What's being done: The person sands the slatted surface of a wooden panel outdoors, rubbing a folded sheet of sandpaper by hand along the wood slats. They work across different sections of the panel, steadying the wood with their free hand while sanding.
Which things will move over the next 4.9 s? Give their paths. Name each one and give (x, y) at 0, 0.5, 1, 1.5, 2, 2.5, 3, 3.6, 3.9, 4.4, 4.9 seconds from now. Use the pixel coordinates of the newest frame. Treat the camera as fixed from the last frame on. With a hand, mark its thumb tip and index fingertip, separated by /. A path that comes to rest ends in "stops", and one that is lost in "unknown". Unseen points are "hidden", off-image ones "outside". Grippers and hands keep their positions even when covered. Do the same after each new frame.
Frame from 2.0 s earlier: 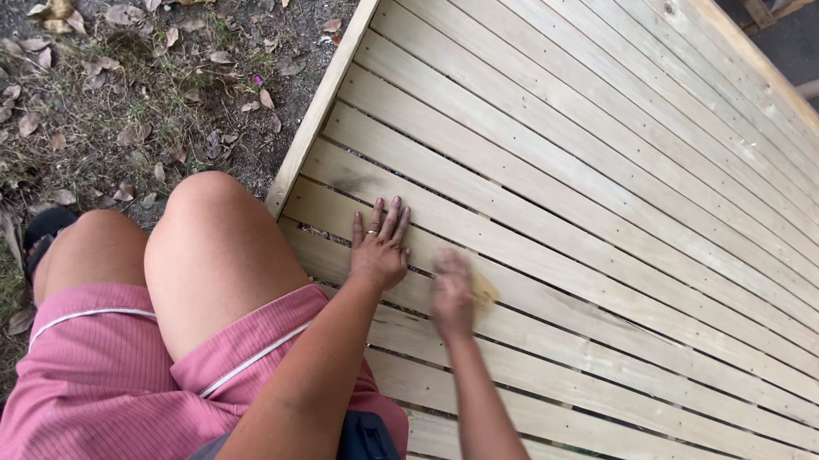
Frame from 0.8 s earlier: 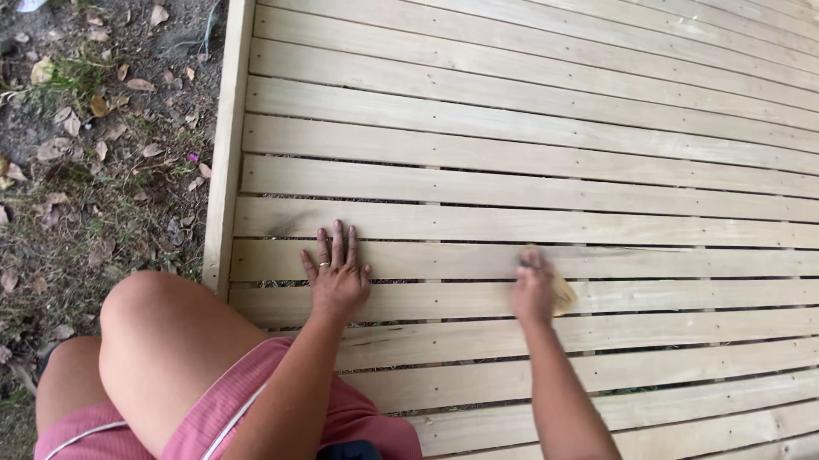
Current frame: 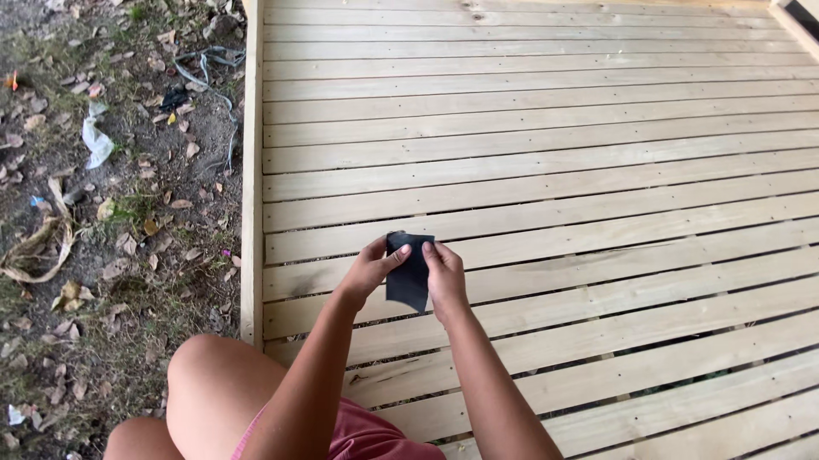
folded sandpaper sheet: (408, 270) (440, 263) (421, 291) (488, 297) (433, 320) (456, 312) (514, 302) (452, 327) (523, 304) (484, 316) (457, 324)
left hand: (412, 243)/(412, 242) (446, 246)/(448, 248) (435, 295)/(445, 273) (514, 312)/(519, 288) (458, 334)/(465, 311) (477, 329)/(488, 308) (536, 319)/(542, 299) (474, 345)/(482, 324) (545, 320)/(550, 301) (506, 337)/(512, 316) (478, 342)/(487, 319)
right hand: (427, 241)/(415, 246) (470, 243)/(459, 239) (546, 297)/(566, 273) (541, 319)/(558, 296) (539, 318)/(558, 296) (549, 321)/(579, 304) (546, 324)/(577, 308) (546, 324)/(576, 309) (546, 328)/(576, 311) stops

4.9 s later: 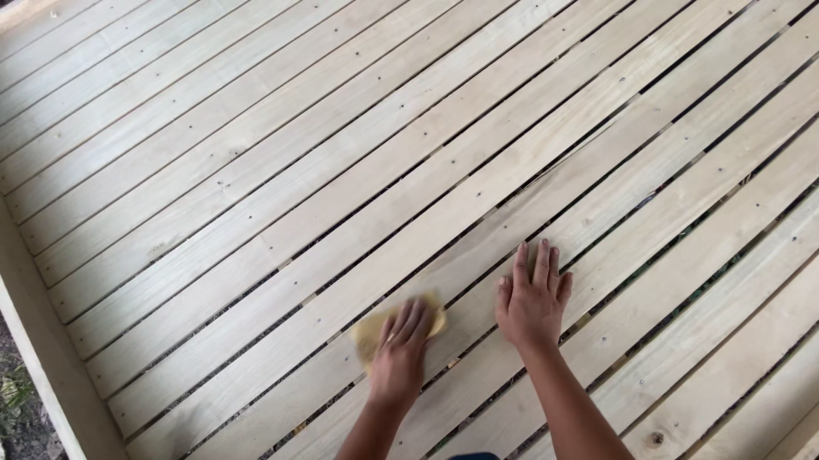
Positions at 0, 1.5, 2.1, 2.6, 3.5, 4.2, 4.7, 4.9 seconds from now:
folded sandpaper sheet: (398, 330) (378, 334) (392, 341) (471, 265) (423, 305) (330, 384) (378, 314) (300, 384)
left hand: (430, 336)/(429, 304) (410, 340)/(407, 310) (417, 355)/(424, 325) (493, 286)/(496, 258) (447, 321)/(455, 290) (354, 398)/(357, 357) (393, 331)/(397, 299) (323, 381)/(311, 349)
right hand: (504, 280)/(524, 245) (506, 278)/(526, 243) (520, 286)/(536, 246) (517, 284)/(544, 244) (517, 281)/(538, 243) (520, 272)/(540, 236) (518, 253)/(540, 216) (517, 246)/(539, 211)

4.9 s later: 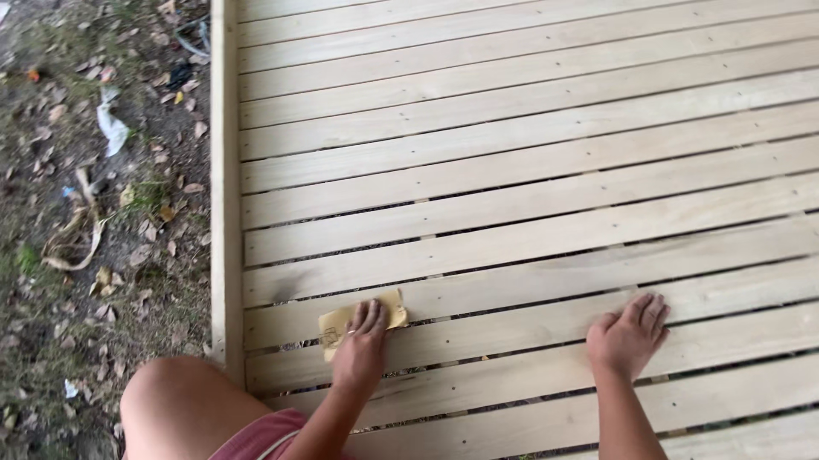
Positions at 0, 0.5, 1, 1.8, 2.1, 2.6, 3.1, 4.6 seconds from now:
folded sandpaper sheet: (362, 322) (434, 293) (432, 299) (496, 352) (560, 343) (545, 341) (539, 337) (448, 374)
left hand: (386, 330)/(389, 299) (447, 314)/(460, 283) (439, 316)/(458, 285) (508, 375)/(535, 360) (580, 382)/(609, 367) (506, 305)/(537, 289) (498, 301)/(530, 282) (519, 303)/(556, 281)
right hand: (616, 308)/(654, 288) (619, 294)/(657, 272) (546, 322)/(597, 317) (518, 387)/(573, 377) (501, 389)/(551, 386) (488, 386)/(537, 382) (518, 348)/(566, 342) (429, 346)/(458, 381)

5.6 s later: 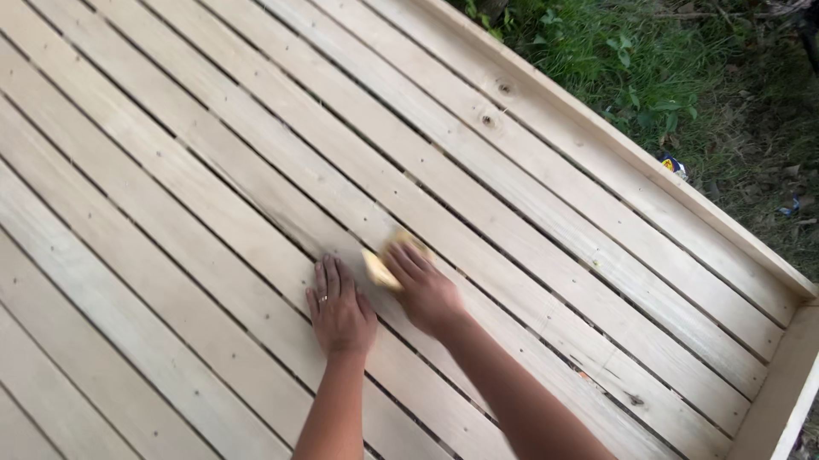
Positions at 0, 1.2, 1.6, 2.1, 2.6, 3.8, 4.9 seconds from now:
folded sandpaper sheet: (394, 261) (401, 269) (459, 340) (387, 240) (437, 295) (526, 406) (397, 237)
right hand: (390, 291)/(386, 253) (418, 291)/(396, 253) (474, 359)/(450, 318) (399, 263)/(389, 227) (444, 319)/(439, 275) (528, 426)/(519, 372) (409, 264)/(400, 224)

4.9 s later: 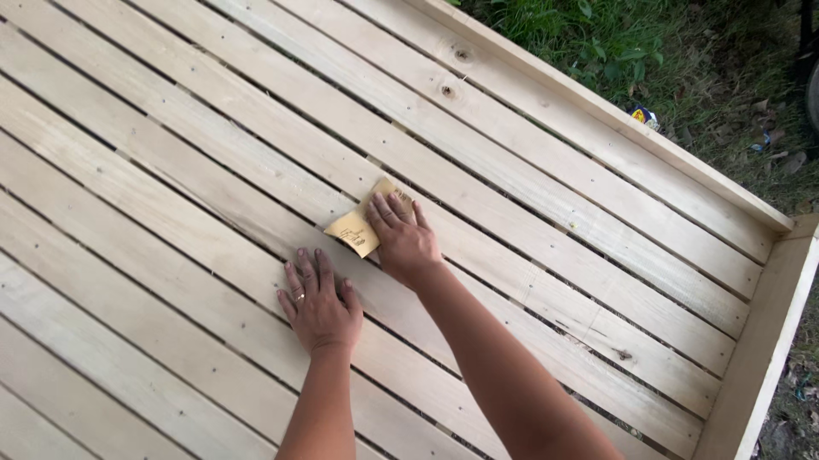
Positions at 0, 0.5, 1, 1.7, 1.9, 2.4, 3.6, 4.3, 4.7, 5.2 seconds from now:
folded sandpaper sheet: (370, 218) (488, 331) (393, 264) (483, 309) (456, 288) (472, 294) (523, 356) (639, 421) (650, 421) (645, 411)
left hand: (346, 282)/(318, 250) (347, 283)/(317, 250) (347, 280)/(319, 248) (432, 301)/(419, 262) (425, 303)/(412, 265) (422, 306)/(411, 269) (420, 307)/(409, 267) (463, 331)/(453, 288) stops
right hand: (385, 245)/(371, 205) (498, 352)/(475, 305) (403, 293)/(380, 258) (481, 340)/(475, 293) (461, 321)/(449, 276) (476, 329)/(463, 284) (525, 391)/(521, 341) (603, 425)/(640, 407) (624, 413)/(660, 411) (613, 414)/(648, 395)

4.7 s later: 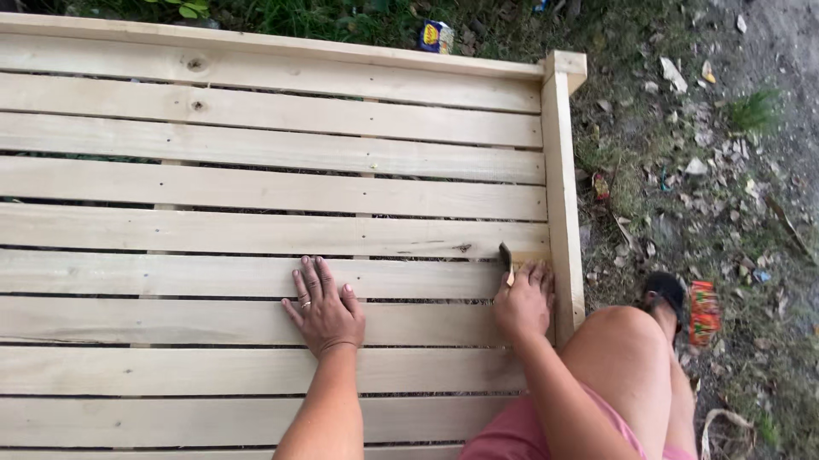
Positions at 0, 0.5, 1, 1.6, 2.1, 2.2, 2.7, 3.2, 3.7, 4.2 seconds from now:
folded sandpaper sheet: (523, 270) (519, 264) (508, 269) (496, 275) (407, 223) (422, 226) (425, 235) (424, 255) (408, 275) (411, 266)
right hand: (502, 276)/(529, 257) (498, 281)/(517, 251) (494, 296)/(508, 257) (496, 304)/(499, 259) (409, 225)/(405, 241) (434, 223)/(430, 235) (439, 233)/(430, 226) (439, 256)/(423, 250) (420, 273)/(402, 260) (430, 259)/(418, 255)

